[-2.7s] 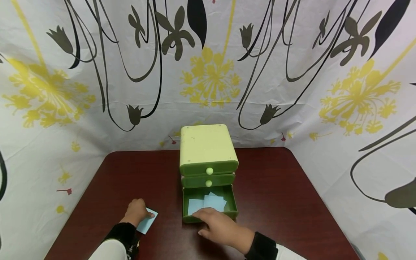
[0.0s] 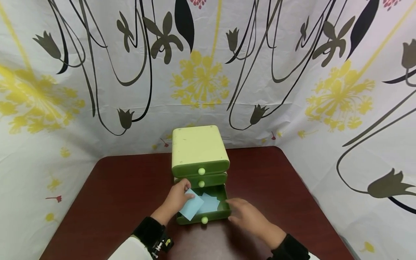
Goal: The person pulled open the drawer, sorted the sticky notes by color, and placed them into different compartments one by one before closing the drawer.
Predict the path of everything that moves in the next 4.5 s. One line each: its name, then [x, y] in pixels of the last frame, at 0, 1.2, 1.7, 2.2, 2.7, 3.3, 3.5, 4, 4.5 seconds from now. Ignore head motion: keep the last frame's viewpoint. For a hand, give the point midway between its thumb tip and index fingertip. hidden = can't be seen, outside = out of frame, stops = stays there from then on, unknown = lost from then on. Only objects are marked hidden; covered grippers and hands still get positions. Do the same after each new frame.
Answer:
light blue sticky note: [191, 205] [204, 197] [207, 199] [208, 201] [208, 202] [207, 199] stops
left hand: [194, 193] [202, 189] [204, 193] [204, 195] [203, 196] [187, 198] [177, 198] [158, 185] [157, 159]

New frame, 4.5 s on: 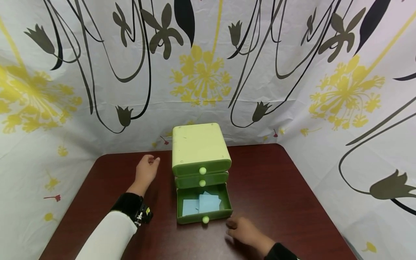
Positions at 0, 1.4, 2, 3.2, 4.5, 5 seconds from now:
green drawer with round knob: [204, 206] [204, 206] [203, 206] [201, 196] [201, 191] [201, 192]
left hand: [157, 159] [176, 127] stops
right hand: [229, 229] [207, 229] [207, 220] [204, 203] [202, 194] [205, 201]

